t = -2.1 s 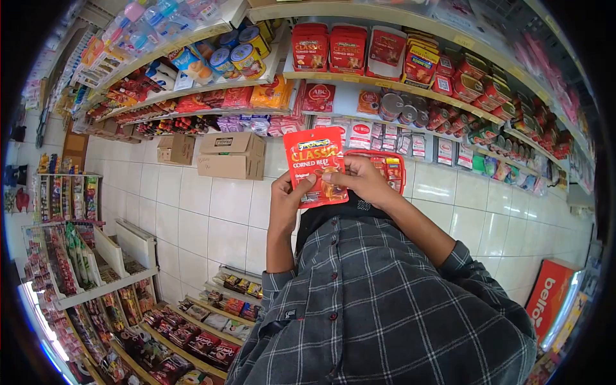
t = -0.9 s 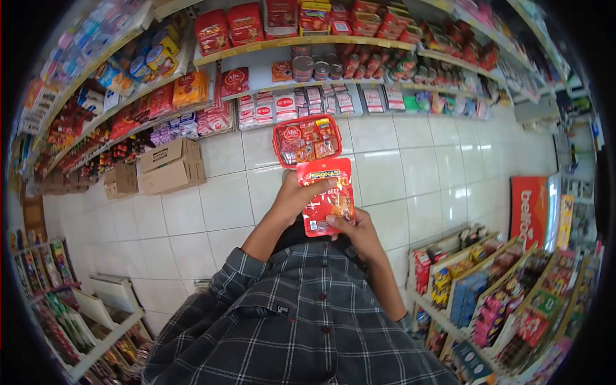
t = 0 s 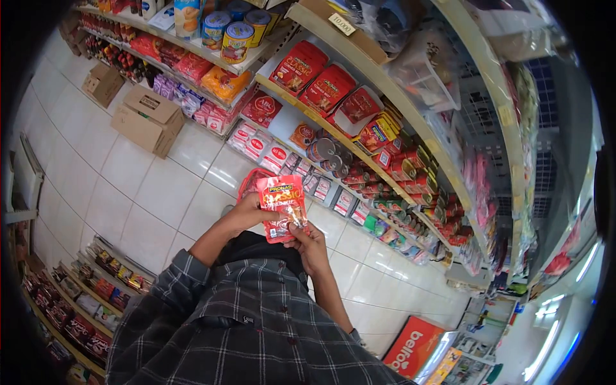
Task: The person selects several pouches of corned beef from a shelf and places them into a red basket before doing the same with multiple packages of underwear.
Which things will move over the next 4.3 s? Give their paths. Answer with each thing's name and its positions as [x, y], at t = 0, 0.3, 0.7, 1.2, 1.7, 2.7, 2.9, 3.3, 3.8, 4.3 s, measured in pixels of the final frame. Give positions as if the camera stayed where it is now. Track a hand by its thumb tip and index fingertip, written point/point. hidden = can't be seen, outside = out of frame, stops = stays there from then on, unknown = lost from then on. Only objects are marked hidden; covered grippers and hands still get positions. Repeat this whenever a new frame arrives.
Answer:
red corned beef pouch: [283, 208] [316, 235] [319, 287] [280, 193] [277, 191] [282, 198] stops
red corned beef pouch: [326, 90] [326, 90] [326, 90] [326, 90] [326, 90] [326, 90] [326, 90] [326, 90] [333, 93] [259, 194]
left hand: [282, 217]/[286, 205] [242, 214]/[238, 211] [250, 264]/[223, 258] [254, 271]/[229, 269] [255, 273]/[231, 272] [236, 231]/[229, 229] [208, 252]/[211, 249] [187, 243]/[187, 240] [176, 233]/[178, 233] [247, 185]/[250, 188]
right hand: [294, 225]/[289, 221] [322, 245]/[319, 250] [324, 288]/[323, 294] [285, 204]/[286, 203] [273, 208]/[277, 200] [291, 238]/[292, 239] [310, 169]/[308, 166] [336, 93]/[343, 81] [343, 87]/[347, 89] [284, 167]/[278, 163]

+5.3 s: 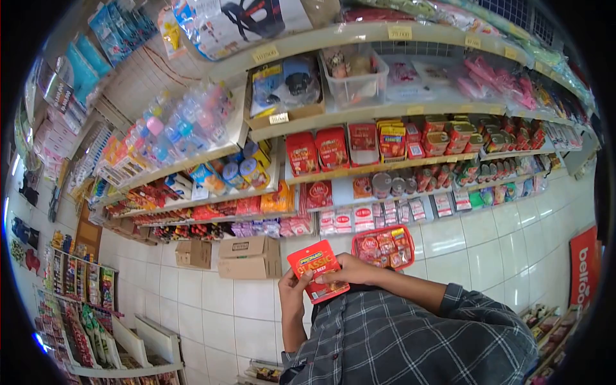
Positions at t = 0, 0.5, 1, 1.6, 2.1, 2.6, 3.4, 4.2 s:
red corned beef pouch: [319, 271] [322, 274] [310, 277] [316, 277] [332, 259] [358, 246] [490, 258] [418, 258]
left hand: [309, 270]/[308, 264] [319, 275]/[317, 269] [308, 272]/[304, 265] [319, 269]/[314, 262] [332, 273]/[328, 260] [369, 259]/[366, 248] [503, 269]/[503, 267] [429, 268]/[432, 263]
right hand: [320, 279]/[319, 275] [324, 284]/[326, 282] [320, 295]/[325, 291] [320, 288]/[325, 287] [336, 261]/[335, 263] [379, 251]/[374, 251] [510, 271]/[505, 269] [443, 274]/[439, 274]

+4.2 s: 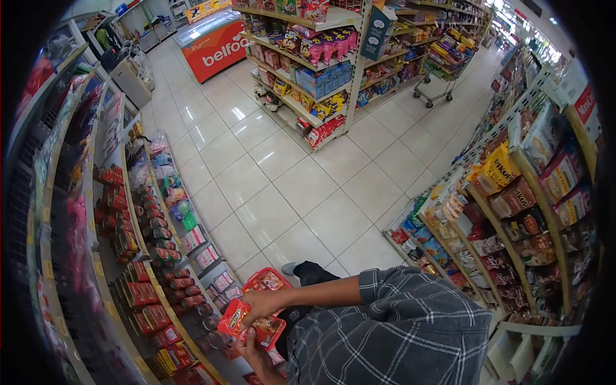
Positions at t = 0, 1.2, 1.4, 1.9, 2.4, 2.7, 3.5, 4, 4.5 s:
red corned beef pouch: [250, 324] [220, 308] [224, 299] [237, 338] [238, 333] [246, 329] stops
left hand: [250, 329]/[245, 323] [204, 306]/[205, 300] [205, 298]/[202, 294] [272, 362]/[278, 366] [299, 336]/[311, 352] [303, 335]/[313, 349] [284, 355]/[296, 367] [279, 378]/[281, 371] [335, 367]/[340, 362]
right hand: [245, 327]/[249, 322] [233, 308]/[234, 305] [223, 289]/[227, 286] [229, 341]/[233, 339] [237, 337]/[238, 335] [249, 332]/[247, 329] [251, 346]/[250, 342] outside outside

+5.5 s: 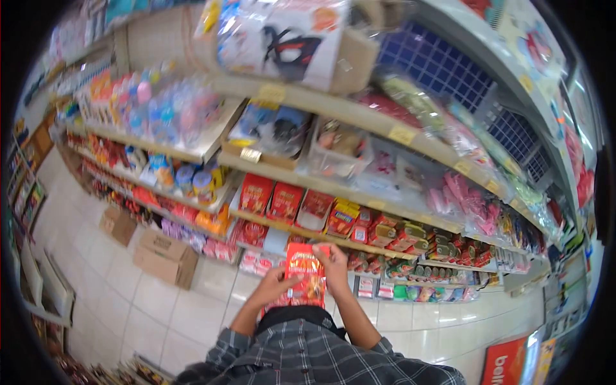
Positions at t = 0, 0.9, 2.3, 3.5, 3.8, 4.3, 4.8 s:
red corned beef pouch: [305, 273] [351, 273] [289, 270] [322, 273] [330, 272] [337, 284] [336, 290]
left hand: [301, 277]/[303, 272] [366, 277]/[363, 272] [296, 287]/[296, 278] [320, 290]/[320, 281] [332, 291]/[332, 286] [343, 293]/[342, 285] [341, 294]/[341, 289]
right hand: [316, 249]/[316, 247] [372, 289]/[366, 286] [294, 296]/[291, 292] [327, 289]/[324, 284] [339, 291]/[335, 286] [351, 300]/[345, 294] [353, 297]/[347, 292]

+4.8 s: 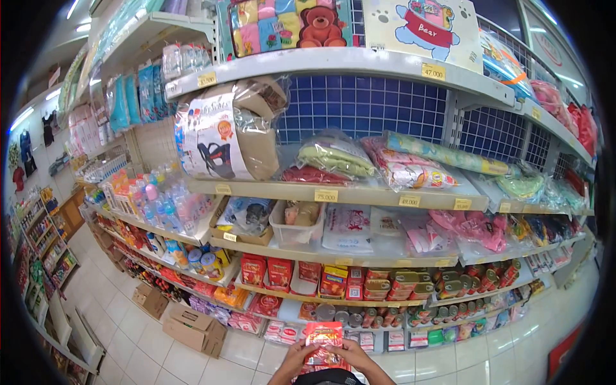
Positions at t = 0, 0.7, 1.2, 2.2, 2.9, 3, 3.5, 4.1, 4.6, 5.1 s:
red corned beef pouch: [323, 344] [295, 342] [290, 330] [327, 375] [322, 361] stops
left hand: [316, 346]/[319, 342] [280, 339]/[284, 336] [269, 337]/[273, 335] outside outside outside outside outside outside [230, 380]/[234, 384]
right hand: [328, 348]/[326, 344] [298, 346]/[296, 345] [282, 342]/[285, 336] [328, 376]/[333, 373] [327, 374]/[329, 371] [322, 376]/[323, 374] [314, 338]/[312, 338] [271, 272]/[272, 263] [280, 269]/[279, 258] [281, 268]/[282, 265]

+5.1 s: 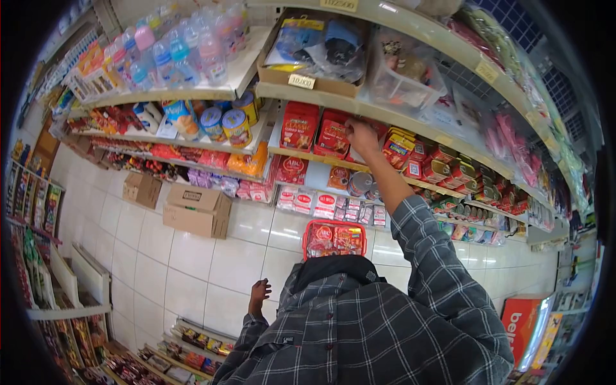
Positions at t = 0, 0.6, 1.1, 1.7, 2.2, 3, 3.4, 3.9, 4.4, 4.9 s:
red corned beef pouch: [334, 135] [352, 220] [339, 237] [339, 244] [373, 250] [419, 244] [419, 244] [428, 251] [421, 252] [425, 241]
left hand: [266, 279]/[268, 281] [309, 230]/[315, 227] [351, 240]/[352, 238] [350, 242]/[350, 238] [400, 254]/[397, 248] [448, 258]/[437, 243] [450, 252]/[447, 246] [456, 257]/[453, 250] [451, 259]/[447, 251] [445, 258]/[435, 243]
right hand: [349, 129]/[350, 126] [370, 196]/[369, 197] [355, 251]/[353, 249] [358, 264]/[352, 254] [410, 278]/[403, 273] [451, 265]/[454, 255] [464, 264]/[467, 252] [464, 267]/[459, 263] [455, 272]/[450, 265] [459, 264]/[459, 255]

